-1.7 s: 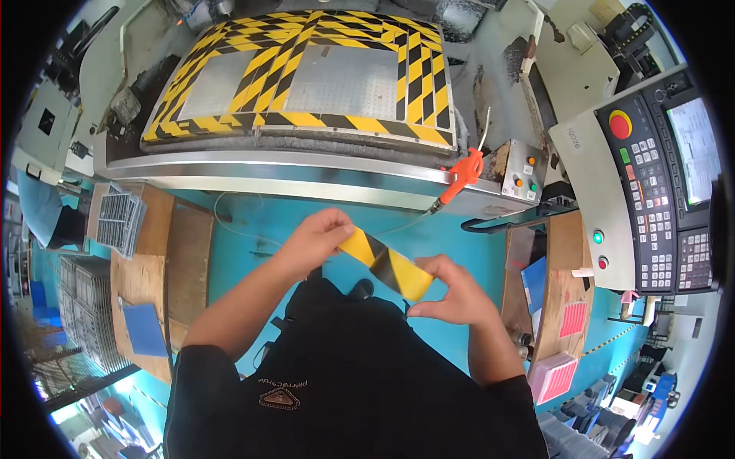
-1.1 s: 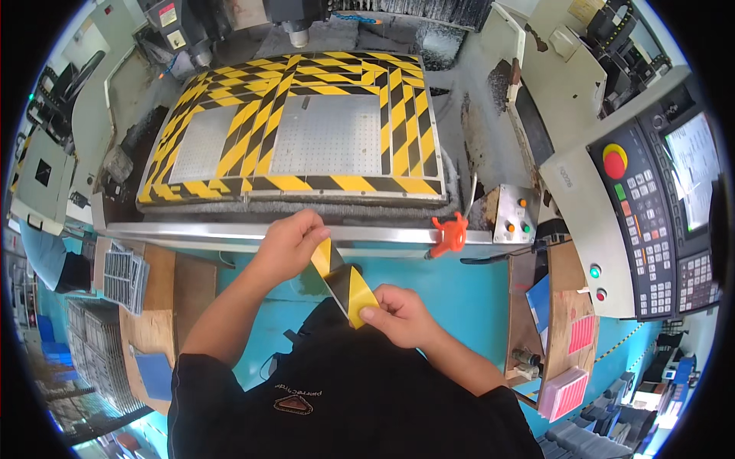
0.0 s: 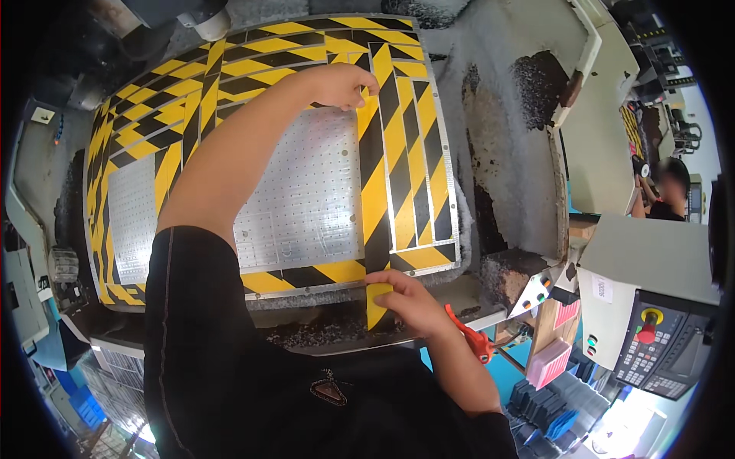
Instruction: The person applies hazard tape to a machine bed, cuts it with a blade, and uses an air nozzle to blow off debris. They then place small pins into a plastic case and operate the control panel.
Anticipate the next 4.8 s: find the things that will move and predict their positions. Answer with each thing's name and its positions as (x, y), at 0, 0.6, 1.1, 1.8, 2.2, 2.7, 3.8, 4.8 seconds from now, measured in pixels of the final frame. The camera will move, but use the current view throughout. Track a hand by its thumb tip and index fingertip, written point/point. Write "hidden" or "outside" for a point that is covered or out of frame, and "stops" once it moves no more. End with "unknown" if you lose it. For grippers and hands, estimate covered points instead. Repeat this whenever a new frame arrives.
yellow and black hazard tape roll: (380, 305) (379, 294) (377, 293) (377, 291) (376, 292) (377, 285) (370, 285) (370, 285)
small metal blade: (245, 137) (245, 137) (245, 137) (245, 137) (245, 137) (245, 137) (245, 137) (280, 141)
left hand: (361, 103)/(370, 95) (350, 102)/(342, 102) (350, 107)/(341, 104) (358, 136)/(362, 103) (343, 271)/(377, 217) (348, 292)/(383, 256) (339, 144)/(326, 111) (279, 364)/(288, 328)
right hand: (378, 299)/(366, 281) (380, 279)/(363, 268) (378, 276)/(362, 266) (378, 270)/(360, 264) (373, 270)/(359, 267) (394, 253)/(387, 252) (351, 209)/(366, 197) (290, 148)/(290, 144)

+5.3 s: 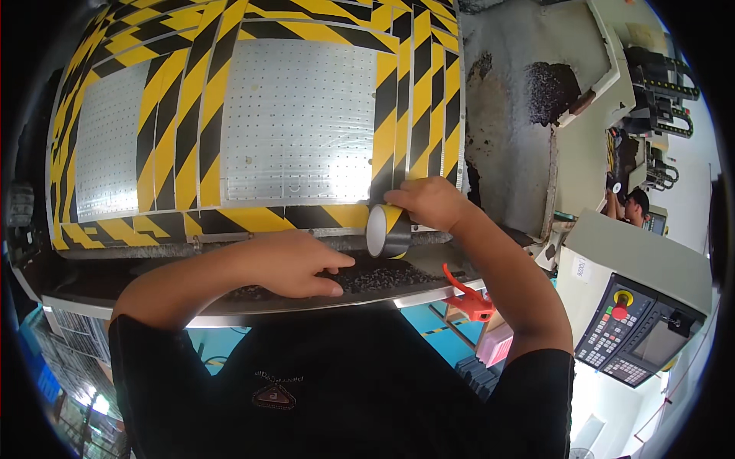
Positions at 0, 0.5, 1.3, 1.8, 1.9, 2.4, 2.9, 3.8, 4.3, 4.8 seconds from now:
yellow and black hazard tape roll: (388, 232) (386, 231) (409, 244) (454, 293) (443, 308) (404, 369) (384, 409) (368, 352) (371, 318) (386, 306)
left hand: (337, 292)/(349, 261) (366, 269)/(368, 242) (394, 284)/(374, 279) (337, 339)/(351, 309) (302, 294)/(299, 280) (334, 336)/(327, 329) (372, 370)/(376, 360) (361, 305)/(355, 304) (363, 251)/(351, 244) (348, 40)/(338, 40)
right hand: (408, 208)/(391, 198) (404, 210)/(388, 200) (455, 183)/(445, 187) (438, 316)/(442, 308) (432, 328)/(436, 321) (402, 377)/(405, 370) (389, 409)/(387, 403) (380, 370)/(378, 357) (373, 335)/(374, 327) (377, 318)/(380, 319)

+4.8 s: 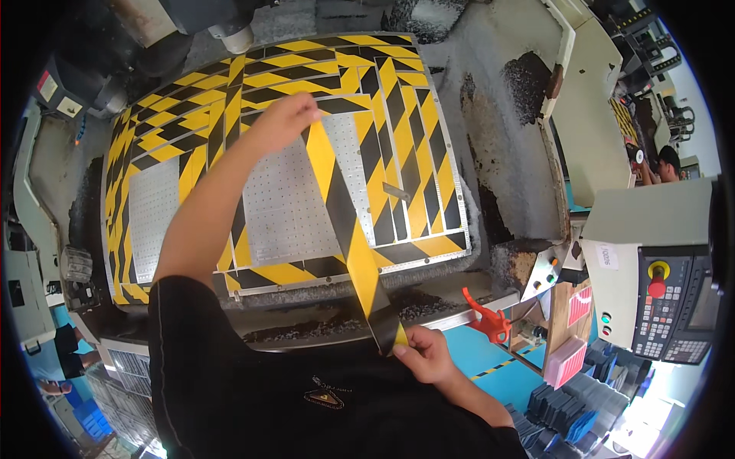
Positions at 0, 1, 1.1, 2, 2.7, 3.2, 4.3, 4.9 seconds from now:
yellow and black hazard tape roll: (389, 333) (378, 298) (378, 297) (378, 293) (378, 292) (379, 292) (374, 287) (374, 285)
left hand: (319, 114)/(313, 116) (340, 115)/(337, 114) (341, 114)/(337, 113) (336, 122)/(332, 116) (338, 163)/(359, 120) (338, 169)/(360, 122) (346, 288)/(383, 245) (360, 158)/(365, 122)
right hand: (392, 348)/(396, 349) (370, 275)/(355, 271) (371, 273)/(356, 270) (371, 267)/(356, 265) (373, 266)/(357, 265) (373, 264)/(356, 265) (374, 254)/(366, 257) (409, 200)/(414, 190)

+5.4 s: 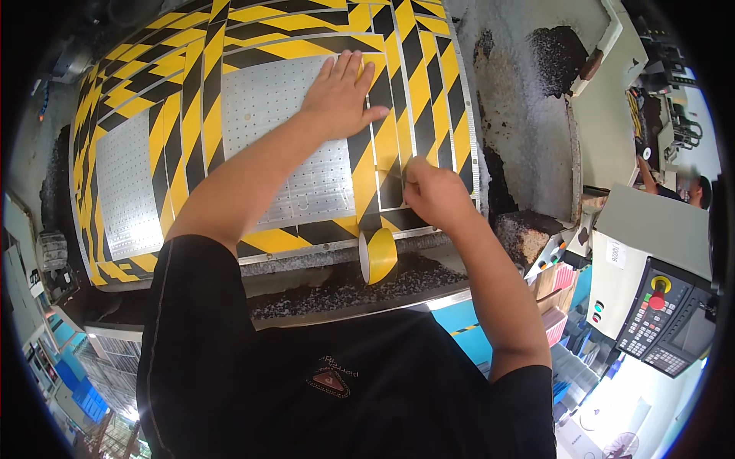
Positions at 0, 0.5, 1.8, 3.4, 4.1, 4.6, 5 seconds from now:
yellow and black hazard tape roll: (378, 255) (378, 255) (484, 270) hidden hidden hidden hidden
small metal blade: (404, 174) (379, 190) (499, 300) hidden hidden hidden hidden
orange air blow gun: (499, 300) (499, 300) (499, 300) (499, 300) (499, 300) (483, 297) hidden
right hand: (409, 190)/(414, 181) (388, 213)/(383, 206) (481, 310)/(492, 308) unknown

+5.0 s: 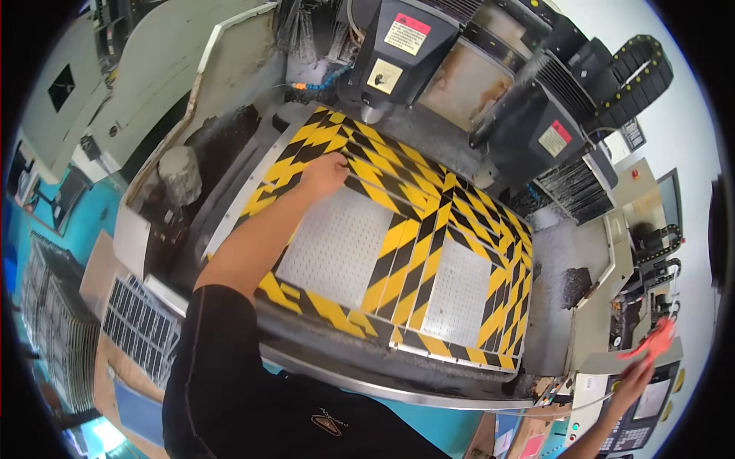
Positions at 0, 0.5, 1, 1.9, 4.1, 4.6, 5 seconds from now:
orange air blow gun: (656, 341) outside outside (592, 51) (528, 446) outside outside
small metal pins: hidden hidden (368, 130) (431, 169) hidden hidden hidden
left hand: (347, 169)/(344, 163) (381, 137)/(376, 128) (371, 131)/(367, 125) (427, 172)/(424, 174) (350, 378)/(363, 358) (343, 419)/(342, 408) (260, 398)/(260, 387)
right hand: (645, 362)/(648, 351) outside outside (607, 69)/(603, 50) outside/(511, 454) outside/(437, 455) outside

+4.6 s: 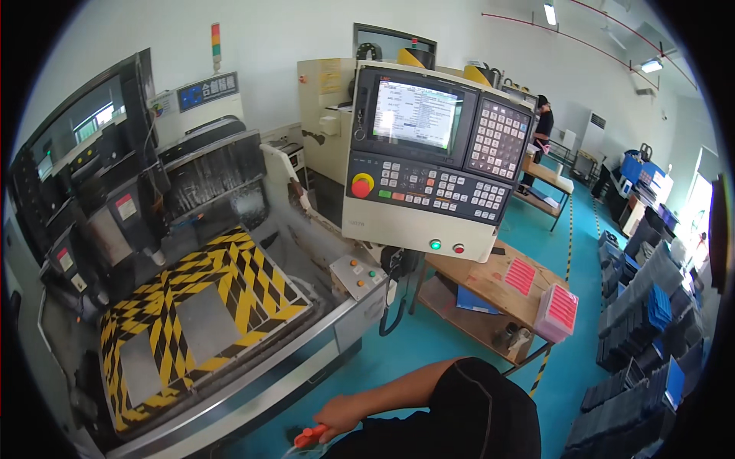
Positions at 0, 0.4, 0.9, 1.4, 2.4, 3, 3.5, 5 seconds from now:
orange air blow gun: (310, 436) outside (287, 348) stops
clear plastic case: hidden hidden hidden hidden (378, 347) (381, 350) (375, 372) (200, 340)
left hand: outside/(261, 455) outside outside (373, 418)/(372, 415) (371, 399)/(366, 395) (374, 396)/(368, 395) (368, 408)/(362, 404) (186, 327)/(190, 338)
right hand: (325, 441)/(327, 425) outside/(344, 455) (312, 346)/(301, 328) (499, 41)/(502, 41) (391, 344)/(377, 334) (395, 348)/(373, 331) (372, 356)/(365, 358) (213, 349)/(211, 346)

